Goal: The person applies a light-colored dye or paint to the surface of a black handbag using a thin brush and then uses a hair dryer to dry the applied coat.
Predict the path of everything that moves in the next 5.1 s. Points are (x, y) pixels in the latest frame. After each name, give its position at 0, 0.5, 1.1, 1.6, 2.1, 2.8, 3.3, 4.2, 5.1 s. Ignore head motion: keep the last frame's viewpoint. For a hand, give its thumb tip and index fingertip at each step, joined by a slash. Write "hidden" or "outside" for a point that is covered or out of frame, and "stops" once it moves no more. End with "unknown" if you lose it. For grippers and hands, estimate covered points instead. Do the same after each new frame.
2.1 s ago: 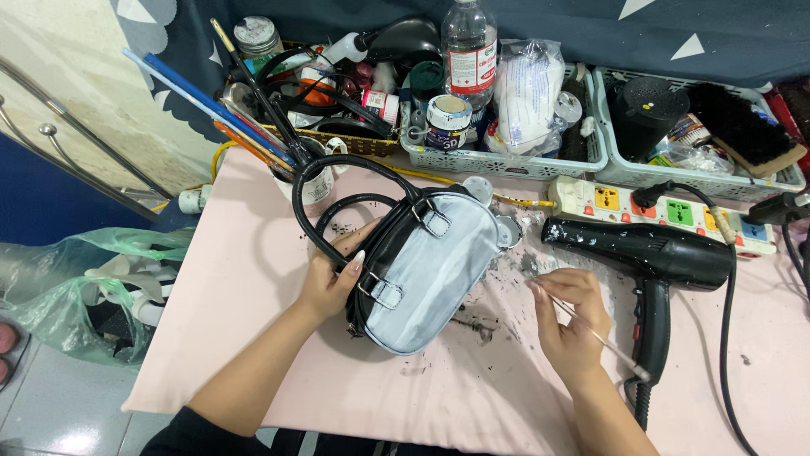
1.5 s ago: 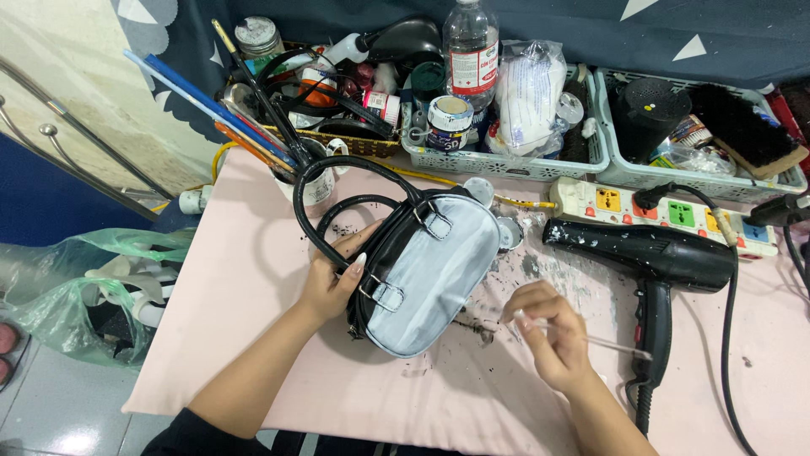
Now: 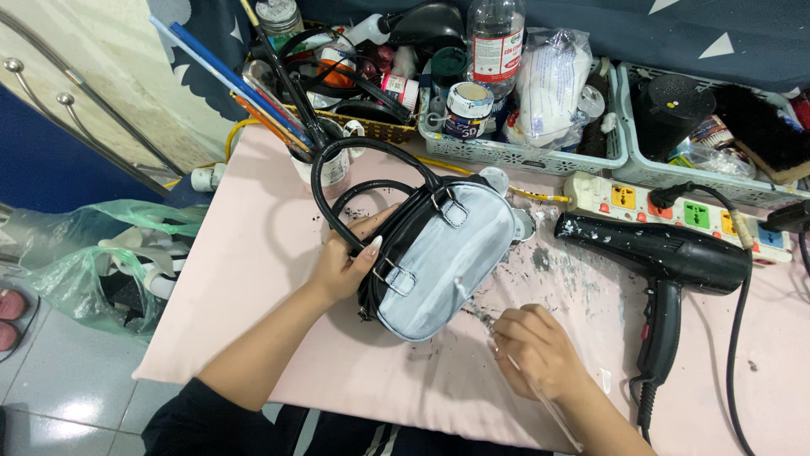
thin clear-handled brush: (516, 365) (539, 323) (524, 351) (546, 285) (527, 300) stops
black hair dryer: (668, 255) (668, 255) (668, 255) (668, 255) (670, 258) (678, 252) (661, 293) (651, 298) (648, 320)
right hand: (495, 338)/(506, 342) (525, 310)/(531, 315) (487, 334)/(489, 342) (544, 285)/(540, 267) (636, 318)/(688, 317) (654, 333)/(684, 306) (648, 354)/(678, 337) (624, 335)/(657, 329) (612, 353)/(681, 330)

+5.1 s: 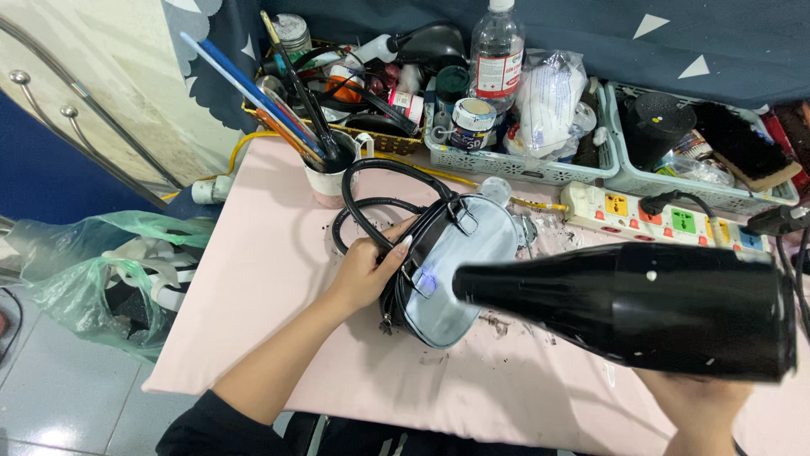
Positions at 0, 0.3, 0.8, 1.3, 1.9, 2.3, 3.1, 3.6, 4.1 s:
black hair dryer: (654, 309) (688, 327) (681, 341) (683, 332) (690, 326) (673, 326) (718, 329) (712, 309) (714, 321)
right hand: (619, 345)/(681, 320) (651, 350)/(701, 332) (651, 349)/(694, 334) (649, 351)/(688, 339) (660, 362)/(690, 352) (638, 358)/(678, 350) (683, 373)/(717, 367) (686, 352)/(718, 349) (679, 362)/(708, 356)

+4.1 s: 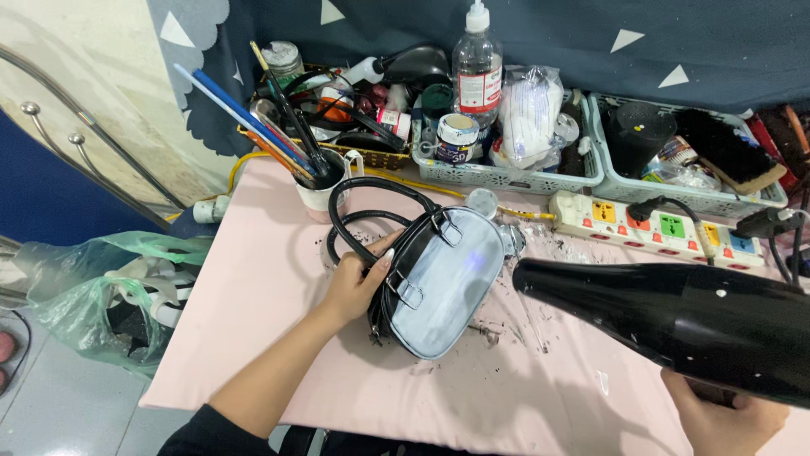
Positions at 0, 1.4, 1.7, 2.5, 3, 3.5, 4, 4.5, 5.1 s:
black hair dryer: (702, 323) (670, 320) (683, 312) (692, 291) (679, 294) (665, 321) (696, 293) (641, 319) (664, 310)
right hand: (673, 366)/(701, 359) (648, 356)/(683, 350) (650, 344)/(692, 336) (661, 331)/(697, 322) (653, 330)/(679, 327) (646, 365)/(667, 355) (673, 341)/(696, 337) (628, 357)/(663, 328) (631, 341)/(695, 311)

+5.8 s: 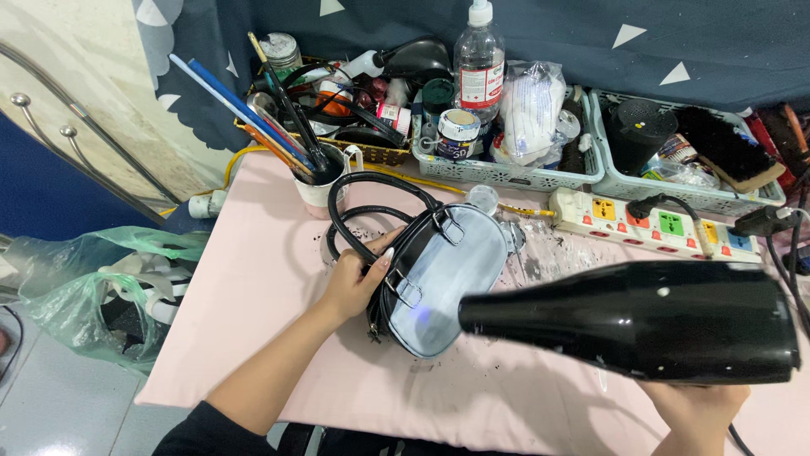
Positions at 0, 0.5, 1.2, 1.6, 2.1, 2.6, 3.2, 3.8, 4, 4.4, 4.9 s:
black hair dryer: (658, 322) (692, 302) (673, 313) (683, 298) (683, 307) (650, 330) (648, 319) (664, 292) (682, 293) (687, 294) (683, 303)
right hand: (636, 353)/(666, 341) (657, 341)/(683, 337) (638, 346)/(677, 333) (653, 336)/(688, 326) (648, 341)/(690, 325) (637, 366)/(677, 341) (642, 354)/(673, 335) (654, 337)/(677, 336) (649, 335)/(671, 334) (664, 347)/(688, 340) (642, 339)/(661, 342)

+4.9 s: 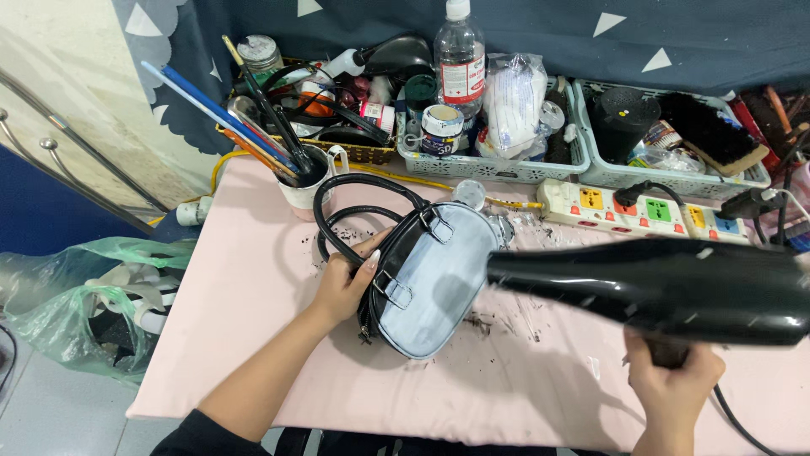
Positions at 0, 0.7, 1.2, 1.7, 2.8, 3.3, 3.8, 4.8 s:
thin clear-handled brush: (519, 295) (519, 295) (518, 284) (570, 250) (567, 255) (566, 259) (556, 237) (536, 299)
black hair dryer: (671, 289) (640, 256) (631, 255) stops
right hand: (632, 326)/(650, 328) (627, 307)/(653, 301) (517, 297)/(533, 258) (583, 263)/(568, 236) (536, 245)/(537, 244) (534, 246)/(537, 246) (540, 233)/(549, 235) (512, 303)/(510, 304)

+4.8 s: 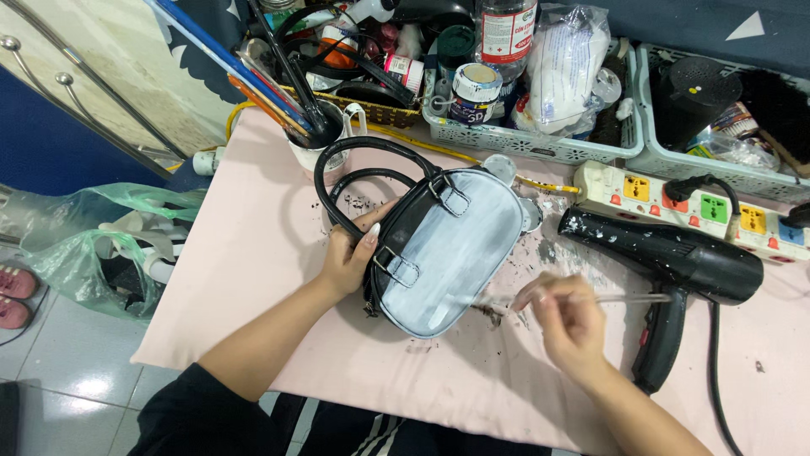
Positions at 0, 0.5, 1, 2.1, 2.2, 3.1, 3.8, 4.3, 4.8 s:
thin clear-handled brush: (559, 299) (564, 301) (560, 304) (574, 300) (585, 306) (604, 311) (534, 325) (533, 323) (572, 318)
right hand: (530, 300)/(529, 301) (531, 300)/(528, 304) (530, 303)/(528, 302) (548, 300)/(550, 300) (549, 302)/(550, 303) (575, 296)/(578, 299) (531, 315)/(538, 330) (527, 317)/(534, 325) (552, 292)/(555, 299)

